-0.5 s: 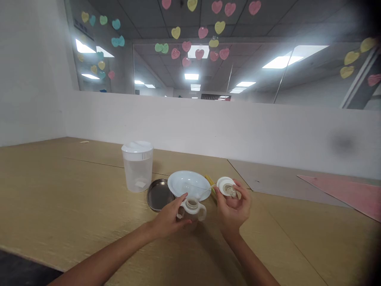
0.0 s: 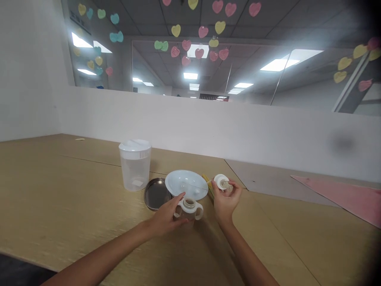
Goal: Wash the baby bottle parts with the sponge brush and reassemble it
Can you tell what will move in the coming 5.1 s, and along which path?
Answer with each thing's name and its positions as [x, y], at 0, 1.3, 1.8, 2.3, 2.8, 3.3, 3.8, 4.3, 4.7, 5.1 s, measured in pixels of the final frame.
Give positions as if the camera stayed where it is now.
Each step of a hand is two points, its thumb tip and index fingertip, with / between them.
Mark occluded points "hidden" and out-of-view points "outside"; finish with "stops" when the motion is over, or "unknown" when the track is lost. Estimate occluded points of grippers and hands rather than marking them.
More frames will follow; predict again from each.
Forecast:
white screw collar ring: [221, 182] [203, 186] [201, 185] [203, 180] [199, 185] [198, 187] [197, 189] [192, 190] [193, 188] [195, 186]
clear silicone nipple: [226, 185] [209, 189] [206, 187] [209, 182] [204, 186] [203, 188] [202, 190] [198, 191] [198, 189] [200, 188]
right hand: [215, 181]/[229, 183] [200, 189]/[207, 184] [203, 189]/[203, 183] [203, 183]/[206, 177] [199, 187]/[200, 182] [199, 189]/[200, 183] [197, 190]/[199, 187] [193, 192]/[195, 188] [194, 192]/[195, 185] [195, 189]/[197, 183]

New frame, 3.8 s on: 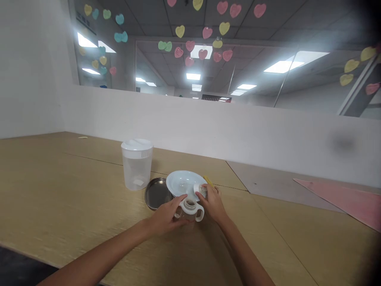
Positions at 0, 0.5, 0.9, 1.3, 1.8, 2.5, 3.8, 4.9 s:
white screw collar ring: [198, 190] [193, 191] [193, 189] [196, 187] [203, 182] [185, 203] [174, 190] [186, 193]
clear silicone nipple: [203, 191] [199, 192] [199, 190] [201, 189] [209, 184] [190, 209] hidden hidden
left hand: [188, 222]/[188, 195] [188, 221]/[188, 195] [188, 222]/[187, 193] [188, 222]/[185, 193] [180, 207]/[180, 189] [178, 215]/[187, 210] [177, 191]/[174, 186] [146, 174]/[126, 161]
right hand: [198, 191]/[200, 188] [194, 193]/[196, 189] [195, 192]/[196, 186] [196, 190]/[198, 184] [203, 187]/[207, 179] [187, 213]/[182, 210] [203, 194]/[204, 186] [203, 194]/[201, 191]

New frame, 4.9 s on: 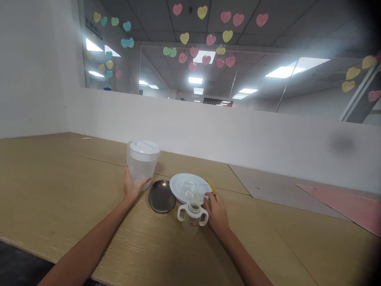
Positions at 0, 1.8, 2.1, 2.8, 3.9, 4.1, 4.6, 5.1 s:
yellow sponge brush with green handle: [212, 186] [212, 186] [214, 192] [225, 191] [232, 179] [220, 176] [208, 180] [211, 177]
thin straw with white weight: hidden hidden hidden [193, 194] [190, 181] [191, 176] [190, 173] [191, 177]
right hand: [206, 198]/[204, 195] [208, 196]/[207, 192] [220, 198]/[221, 193] [226, 202]/[222, 203] [230, 194]/[226, 193] [223, 195]/[220, 191] [216, 198]/[212, 193] [216, 196]/[212, 191]

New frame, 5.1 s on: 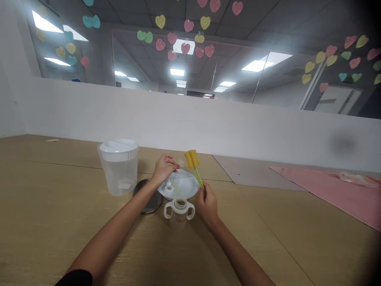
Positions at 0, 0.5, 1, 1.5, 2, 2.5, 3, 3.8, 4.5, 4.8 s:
yellow sponge brush with green handle: [196, 169] [191, 174] [190, 176] [189, 176] [190, 174] [190, 175] [192, 174] [187, 181] [190, 175] [192, 173]
clear dome bottle cap: [175, 183] [175, 183] [175, 183] [175, 183] [175, 183] [173, 177] [171, 173] [179, 172] [150, 183] [146, 184]
thin straw with white weight: [176, 172] [178, 170] [177, 171] [175, 171] hidden hidden hidden [144, 196] stops
left hand: [179, 165]/[173, 157] [181, 166]/[174, 160] [182, 165]/[177, 161] [178, 166]/[174, 161] [153, 175]/[151, 172] [180, 184]/[178, 177] [170, 172]/[172, 169] [179, 164]/[181, 164] [152, 182]/[159, 170] [179, 189]/[181, 183]
right hand: [201, 187]/[198, 182] [199, 188]/[195, 185] [198, 189]/[194, 186] [197, 190]/[194, 187] [199, 189]/[195, 185] [200, 188]/[196, 185] [201, 188]/[197, 185] [199, 193]/[195, 190] [199, 189]/[197, 187] [201, 187]/[199, 185]

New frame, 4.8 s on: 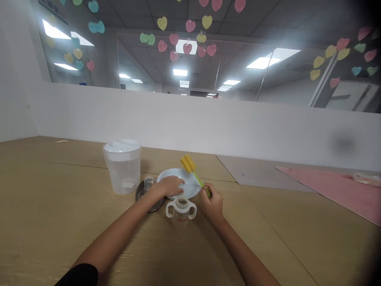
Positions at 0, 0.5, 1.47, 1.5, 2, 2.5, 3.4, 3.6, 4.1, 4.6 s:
white screw collar ring: [173, 189] [173, 189] [173, 189] [173, 189] [173, 189] [173, 189] [181, 158] [181, 161] [175, 163] [152, 189]
clear silicone nipple: hidden [181, 185] [178, 163] [178, 163] [152, 183] [152, 196] [152, 196] [152, 196] [152, 196] hidden
left hand: [181, 189]/[184, 183] [181, 188]/[185, 184] [182, 165]/[182, 158] [181, 165]/[182, 158] [155, 181]/[154, 177] [155, 187]/[159, 182] [180, 157]/[178, 154] [181, 160]/[183, 158] [178, 168]/[176, 152] [154, 193]/[155, 179]

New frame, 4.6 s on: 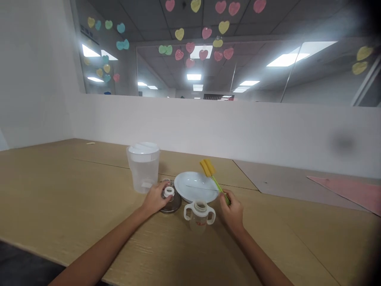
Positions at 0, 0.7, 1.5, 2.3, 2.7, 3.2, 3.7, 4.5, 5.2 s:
clear baby bottle with white handles: [199, 216] [201, 216] [200, 217] [189, 213] [166, 185] [167, 188] [181, 175] [197, 224] [195, 216]
white screw collar ring: [169, 191] [170, 199] stops
yellow sponge brush with green handle: [214, 178] [211, 179] [209, 180] [214, 176] [193, 190] [194, 199] [208, 188] [218, 191] [216, 184]
left hand: [170, 195]/[171, 182] [195, 229]/[196, 201] [193, 219]/[197, 200] [197, 222]/[193, 204] [173, 188]/[164, 176] [168, 190]/[169, 179] [174, 178]/[180, 165] [198, 240]/[201, 214] [173, 190]/[176, 192]
right hand: [222, 194]/[219, 191] [220, 194]/[217, 192] [219, 195]/[216, 193] [224, 193]/[221, 191] [212, 203]/[206, 200] [210, 207]/[206, 206] [226, 197]/[227, 201] [226, 196]/[225, 196] [218, 193]/[215, 194]

